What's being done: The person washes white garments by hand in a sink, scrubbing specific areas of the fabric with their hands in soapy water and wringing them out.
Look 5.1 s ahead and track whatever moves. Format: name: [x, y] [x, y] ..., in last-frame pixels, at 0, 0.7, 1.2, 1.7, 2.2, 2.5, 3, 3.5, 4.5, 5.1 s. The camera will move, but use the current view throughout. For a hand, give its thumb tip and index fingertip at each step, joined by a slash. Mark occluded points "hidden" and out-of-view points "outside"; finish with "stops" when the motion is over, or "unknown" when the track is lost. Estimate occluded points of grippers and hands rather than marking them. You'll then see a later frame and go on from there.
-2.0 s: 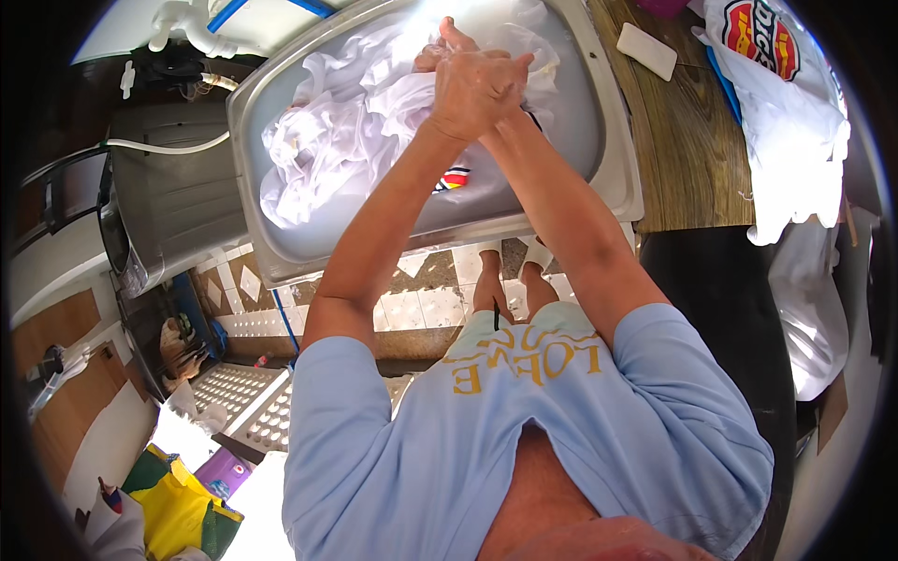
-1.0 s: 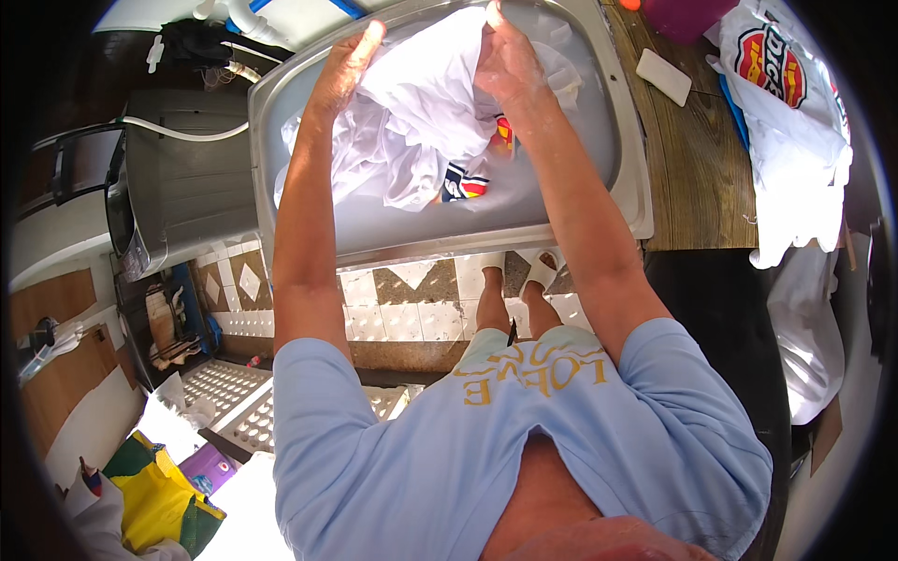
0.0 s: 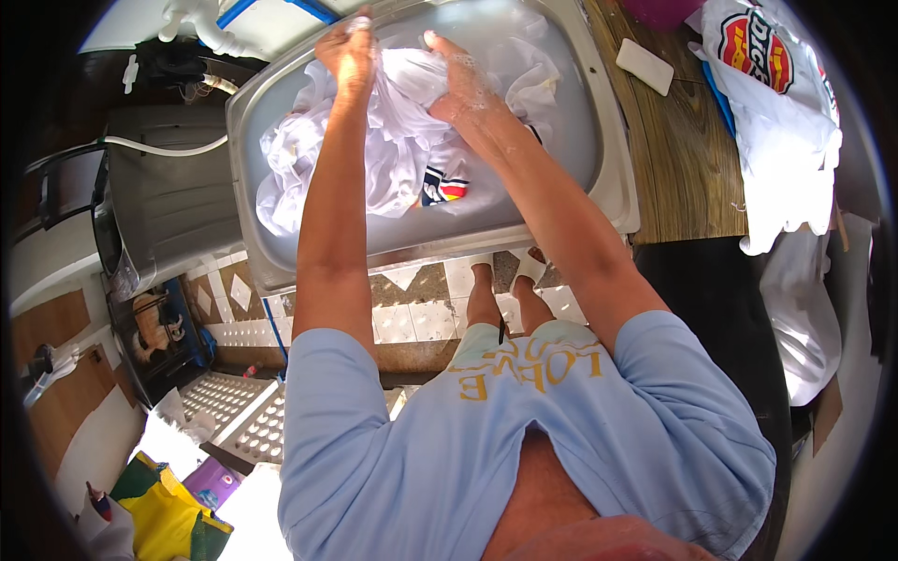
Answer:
white T-shirt with Dickies logo: [414, 115] [423, 102] [424, 89] [434, 110] [437, 105] [458, 100] [467, 106] [442, 84] [419, 87] [411, 91]
left hand: [386, 8]/[394, 21] [463, 43]/[456, 42] [358, 43]/[365, 55] [543, 68]/[514, 82] [415, 22]/[409, 43] [437, 47]/[412, 58] [426, 60]/[420, 59] [393, 13]/[410, 17] [366, 18]/[377, 20] [347, 26]/[355, 28]
right hand: [447, 29]/[429, 37] [485, 34]/[450, 36] outside [468, 36]/[449, 39] [478, 21]/[467, 29] [492, 43]/[508, 33] [493, 48]/[486, 33] [515, 6]/[489, 5] [483, 5]/[489, 6] outside/[472, 5]

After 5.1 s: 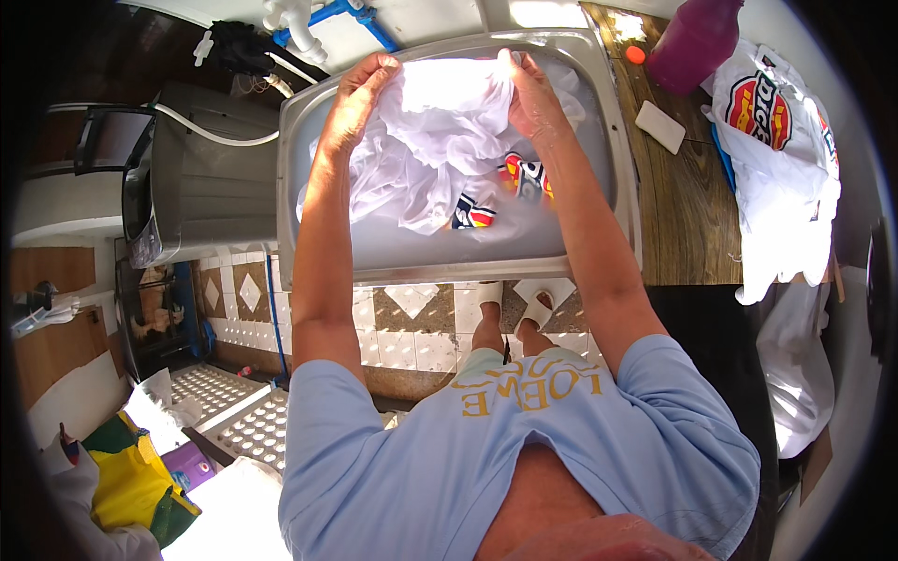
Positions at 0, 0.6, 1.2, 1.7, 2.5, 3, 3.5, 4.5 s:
white T-shirt with Dickies logo: [443, 133] [476, 143] [470, 143] [464, 146] [472, 145] [468, 144] [471, 146] [452, 142]
left hand: [393, 66]/[400, 69] [441, 139]/[453, 131] [426, 154]/[429, 151] [411, 157]/[413, 157] [424, 139]/[423, 139] [587, 149]/[561, 152] [476, 58]/[460, 79] [517, 71]/[505, 84]
right hand: [505, 54]/[502, 59] [527, 50]/[512, 59] [524, 52]/[496, 48] [511, 79]/[526, 66] [512, 53]/[498, 59] [510, 87]/[493, 81] [502, 67]/[487, 82] [509, 79]/[495, 75]

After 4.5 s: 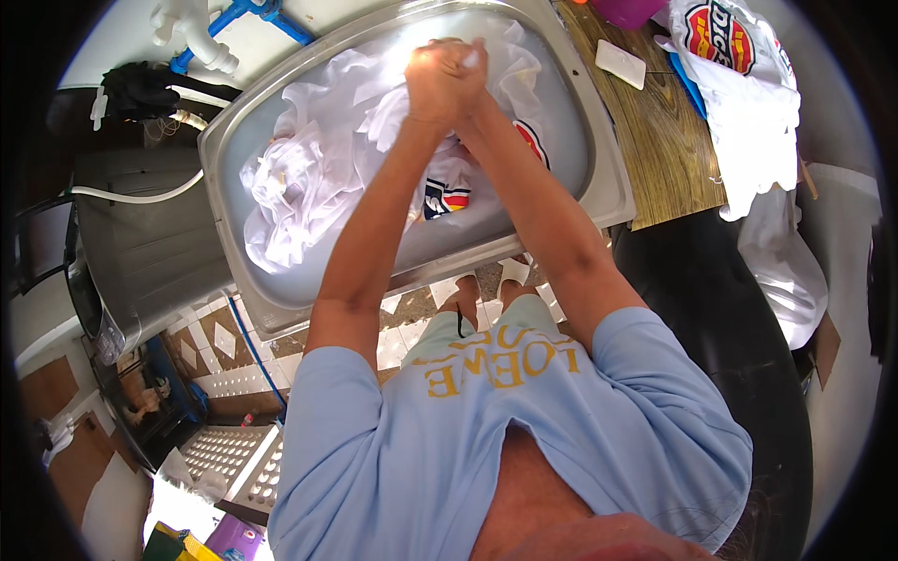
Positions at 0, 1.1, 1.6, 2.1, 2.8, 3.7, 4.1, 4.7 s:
white T-shirt with Dickies logo: [397, 123] [415, 124] [400, 101] [412, 99] [383, 118] [398, 98] stops
left hand: [456, 30]/[444, 47] [397, 71]/[380, 76] [346, 18]/[355, 30] [363, 34]/[365, 42] [463, 37]/[461, 41] [315, 50]/[326, 58] [284, 49]/[292, 48] [285, 51]/[292, 51]
right hand: [445, 41]/[427, 41] [427, 60]/[441, 47] [451, 48]/[446, 28] [454, 20]/[454, 20] [429, 25]/[414, 29] [478, 2]/[473, 0] outside outside

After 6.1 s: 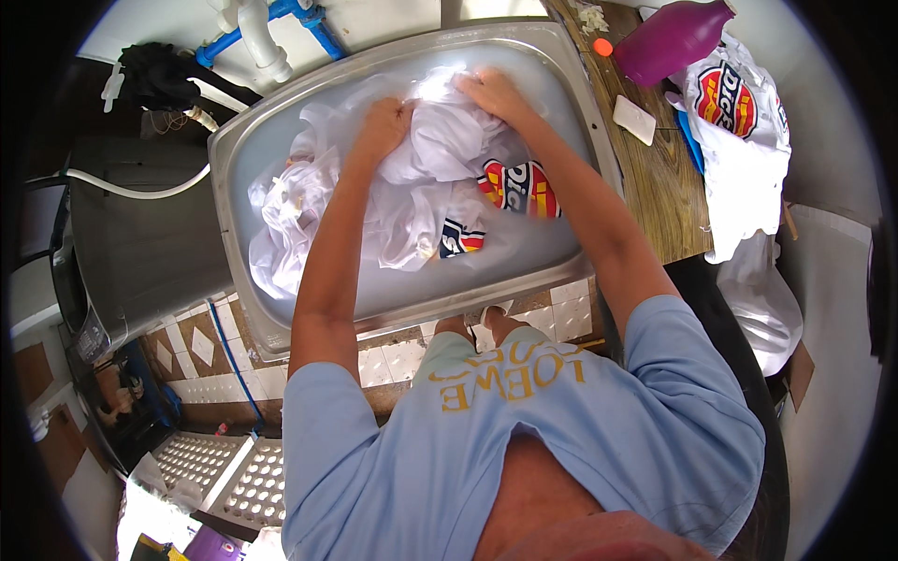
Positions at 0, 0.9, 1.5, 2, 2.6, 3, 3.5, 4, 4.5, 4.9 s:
white T-shirt with Dickies logo: [446, 151] [428, 163] [482, 167] [491, 147] [482, 157] [493, 143] [481, 145] [466, 153] [479, 139] [485, 128]
left hand: [418, 103]/[409, 105] [426, 66]/[413, 78] [520, 92]/[513, 91] [481, 85]/[476, 80] [473, 72]/[459, 91] [514, 74]/[518, 95] [553, 91]/[534, 109] [485, 58]/[476, 86] [463, 79]/[463, 83] [476, 146]/[482, 136]
right hand: [465, 73]/[469, 81] [425, 79]/[421, 88] [536, 123]/[546, 102] [537, 100]/[517, 92] [530, 126]/[512, 120] [520, 81]/[500, 83] [538, 87]/[517, 86] [491, 79]/[473, 85] [502, 87]/[486, 83] [513, 80]/[500, 80]

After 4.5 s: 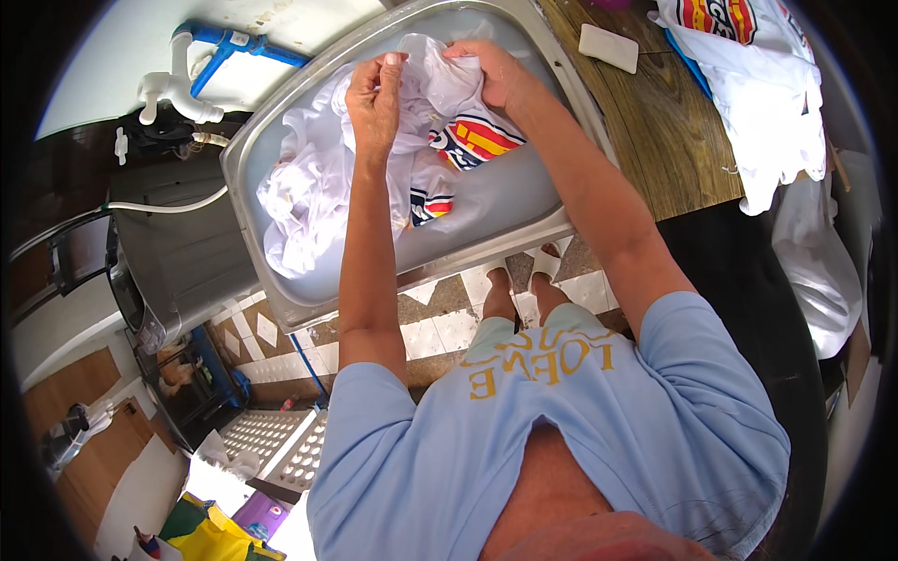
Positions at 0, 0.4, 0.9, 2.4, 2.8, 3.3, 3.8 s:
white T-shirt with Dickies logo: [435, 109] [450, 96] [448, 105] [409, 104] [435, 103] [433, 95] [441, 133]
left hand: [392, 60]/[400, 62] [433, 117]/[436, 106] outside [338, 48]/[342, 56] [423, 59]/[404, 69] [399, 37]/[418, 46] [464, 24]/[452, 46]
right hand: [444, 52]/[431, 54] [462, 42]/[453, 45] [453, 49]/[443, 51] [469, 22]/[452, 24] [464, 53]/[475, 48] [465, 33]/[452, 37] [458, 34]/[436, 40]

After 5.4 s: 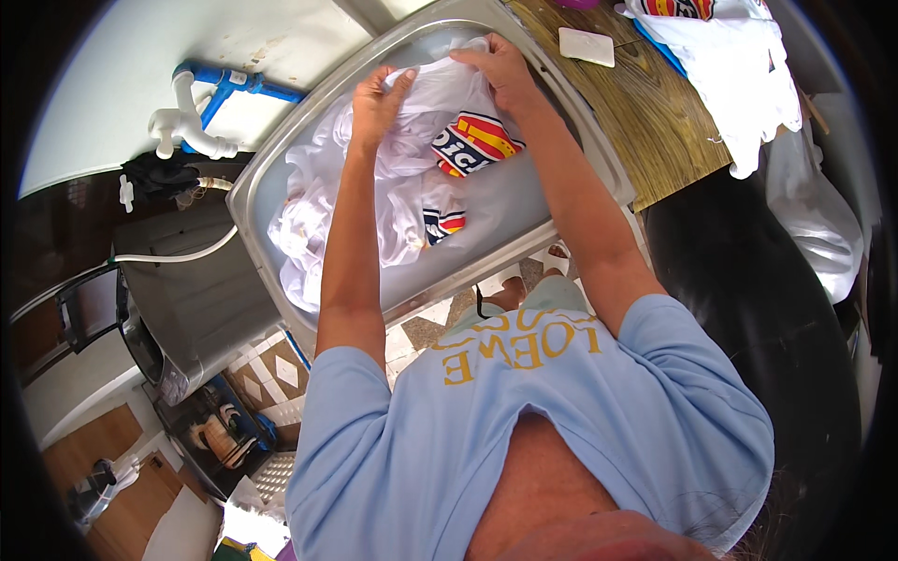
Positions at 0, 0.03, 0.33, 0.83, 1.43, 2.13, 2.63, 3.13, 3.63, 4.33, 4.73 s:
white T-shirt with Dickies logo: [435, 119] [437, 119] [438, 125] [430, 120] [437, 128] [427, 131] [411, 125] [408, 119] [412, 114] [406, 131] [403, 141]
left hand: [416, 81]/[409, 83] [425, 84]/[412, 84] [421, 90]/[414, 90] [519, 68]/[505, 79] [430, 36]/[434, 65] [405, 45]/[401, 74] [343, 68]/[349, 82] [327, 53]/[337, 63] [365, 71]/[362, 69] [354, 83]/[350, 87] [358, 86]/[356, 85]
right hand: [463, 45]/[460, 47] [461, 55]/[465, 52] [455, 66]/[466, 59] [457, 51]/[442, 55] [457, 45]/[433, 52] [457, 38]/[431, 51] [454, 29]/[455, 47] [463, 30]/[453, 32] [456, 37]/[452, 35] [427, 67]/[438, 64] [406, 73]/[410, 55]

